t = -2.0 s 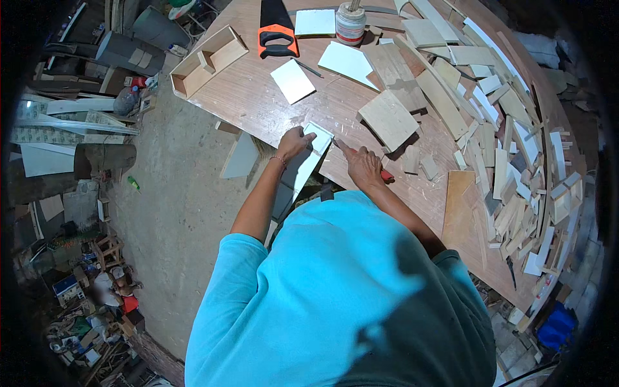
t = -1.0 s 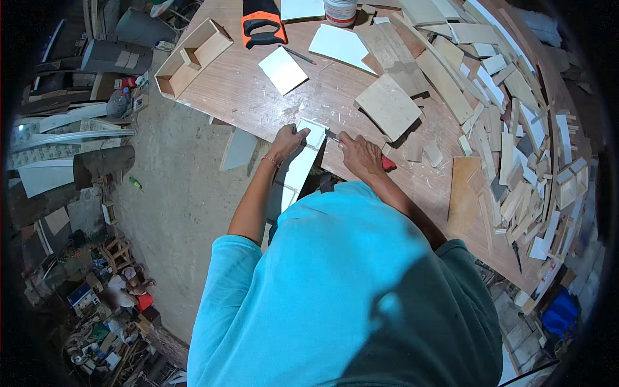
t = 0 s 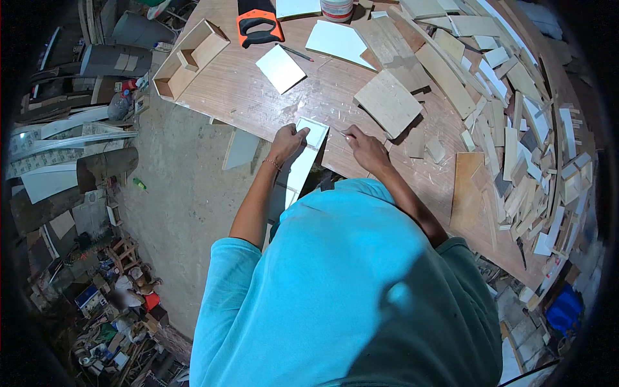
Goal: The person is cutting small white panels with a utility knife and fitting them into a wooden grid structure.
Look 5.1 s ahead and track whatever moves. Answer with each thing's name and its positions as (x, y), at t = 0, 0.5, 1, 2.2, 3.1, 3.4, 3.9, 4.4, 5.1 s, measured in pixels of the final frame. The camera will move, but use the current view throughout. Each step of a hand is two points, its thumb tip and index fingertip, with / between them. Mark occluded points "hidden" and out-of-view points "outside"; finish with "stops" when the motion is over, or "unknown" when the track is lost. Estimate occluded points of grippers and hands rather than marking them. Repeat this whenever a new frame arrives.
right hand: (349, 138)/(350, 136) (346, 142)/(349, 141) (344, 142)/(347, 140) (339, 143)/(342, 137) (342, 142)/(346, 141) (341, 143)/(345, 140) (340, 143)/(342, 138) stops

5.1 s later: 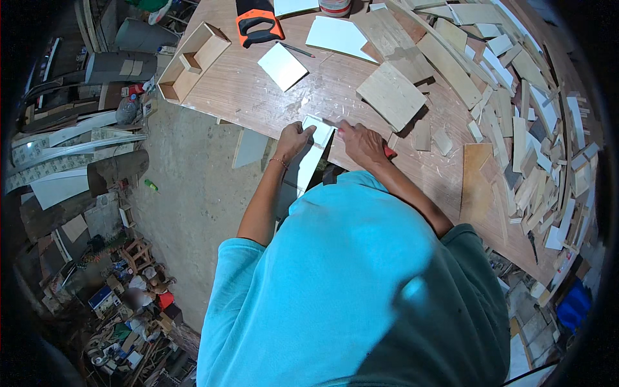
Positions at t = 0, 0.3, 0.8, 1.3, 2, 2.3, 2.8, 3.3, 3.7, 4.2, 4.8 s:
long wooden box with white panels: (304, 167) (303, 164) (283, 137) (289, 135) stops
left hand: (314, 127)/(301, 138) (314, 126)/(302, 135) (321, 115)/(305, 105) (322, 112)/(315, 107) (321, 112)/(315, 106) (321, 112)/(317, 107) (315, 112)/(311, 105) stops
right hand: (344, 133)/(346, 127) (358, 132)/(358, 129) (354, 134)/(361, 131) (353, 129)/(356, 124) (347, 129)/(352, 127) (351, 136)/(356, 135) (355, 130)/(360, 127) (352, 130)/(356, 127) (349, 131)/(354, 130) (349, 138)/(352, 136) (356, 140)/(359, 136)

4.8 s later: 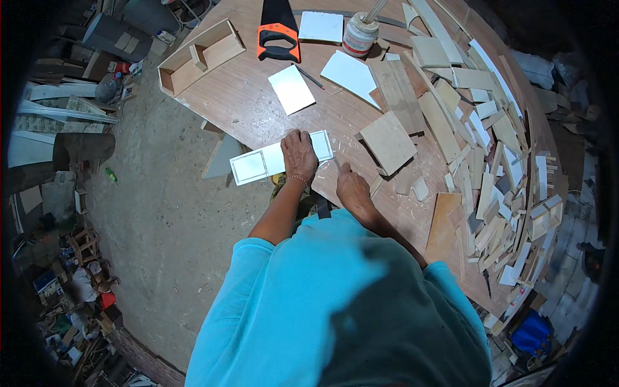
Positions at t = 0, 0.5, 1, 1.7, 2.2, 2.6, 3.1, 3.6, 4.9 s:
long wooden box with white panels: (280, 158) (279, 158) (279, 160) (283, 158) (292, 168) (282, 213) (286, 223) (283, 223) (285, 186)
red utility knife: (344, 175) (343, 171) (344, 180) (349, 157) (352, 161) (347, 189) (346, 198) (345, 199) (344, 185)
left hand: (308, 145)/(305, 135) (308, 146)/(306, 137) (307, 143)/(304, 135) (295, 139)/(291, 128) (311, 154)/(295, 137) (302, 185)/(287, 184) (303, 193)/(291, 192) (299, 191)/(290, 190) (305, 167)/(295, 156)
right hand: (343, 176)/(346, 173) (341, 171)/(344, 169) (343, 181)/(346, 179) (341, 155)/(351, 155) (345, 152)/(348, 149) (342, 183)/(344, 180) (338, 195)/(337, 191) (336, 196)/(338, 191) (339, 184)/(345, 182)

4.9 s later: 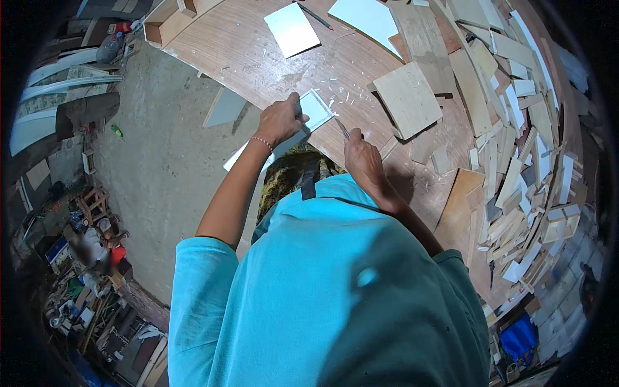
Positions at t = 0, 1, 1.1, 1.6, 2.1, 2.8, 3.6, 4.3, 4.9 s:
long wooden box with white panels: (281, 138) (282, 121) stops
red utility knife: (351, 141) (354, 127) (354, 127) (355, 127) (354, 125) (351, 124) (352, 129) stops
left hand: (307, 117)/(295, 104) (332, 97)/(318, 90) (332, 96)/(318, 89) (332, 98)/(330, 85) (331, 99)/(331, 85) (328, 102)/(330, 85) (330, 101)/(333, 85) (329, 101)/(332, 86) (324, 102)/(324, 85)
right hand: (346, 140)/(353, 138) (352, 126)/(358, 128) (353, 126)/(359, 128) (352, 125)/(358, 127) (352, 125)/(358, 127) (347, 125)/(352, 128) (352, 137)/(356, 137) (351, 137)/(353, 138) (350, 130)/(351, 131)

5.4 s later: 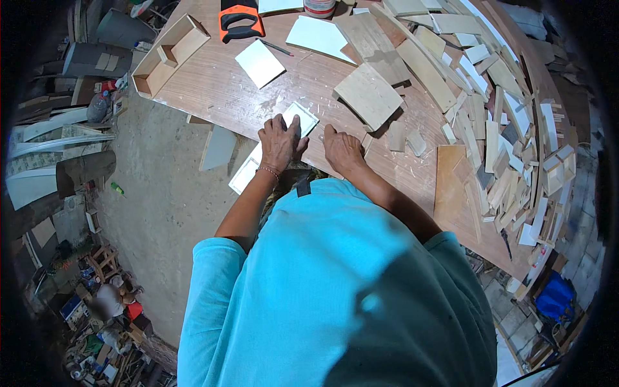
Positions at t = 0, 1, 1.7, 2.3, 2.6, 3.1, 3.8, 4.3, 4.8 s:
long wooden box with white panels: (266, 152) (285, 169) (284, 181) stops
red utility knife: (339, 144) (347, 157) (349, 164) (348, 168) (348, 168) (346, 167) stops
left hand: (305, 139)/(297, 116) (304, 157)/(292, 132) (306, 168)/(290, 142) stops
right hand: (326, 137)/(332, 137) (325, 150)/(330, 145) (326, 158)/(332, 152) (327, 160)/(333, 156) (327, 160)/(332, 156) (324, 162)/(328, 156) stops

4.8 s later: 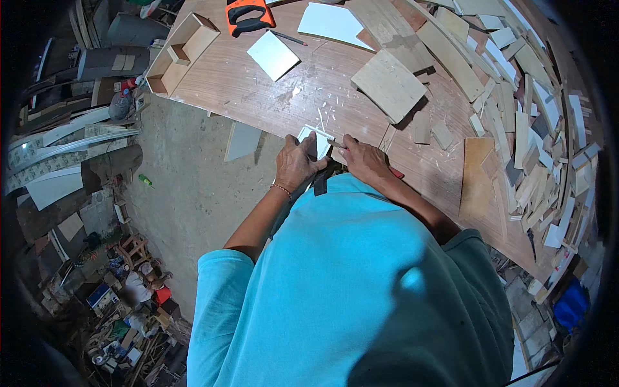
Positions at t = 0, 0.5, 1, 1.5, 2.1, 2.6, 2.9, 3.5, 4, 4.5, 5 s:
long wooden box with white panels: (302, 177) (301, 177) (301, 177) (301, 177) (301, 177) (303, 176) (302, 176) (302, 173) (301, 173) (299, 174) (290, 170)
red utility knife: (366, 159) (366, 157) (366, 158) (369, 156) (371, 157) (371, 161) (369, 158) (365, 155) (359, 151) (353, 152) (354, 142)
right hand: (343, 151)/(350, 147) (340, 152)/(345, 146) (342, 152)/(348, 146) (347, 151)/(354, 145) (349, 149)/(355, 146) (347, 152)/(354, 148) (346, 151)/(353, 147) (346, 147)/(353, 142) (334, 147)/(341, 141) (330, 143)/(340, 139) (343, 136)/(350, 134)

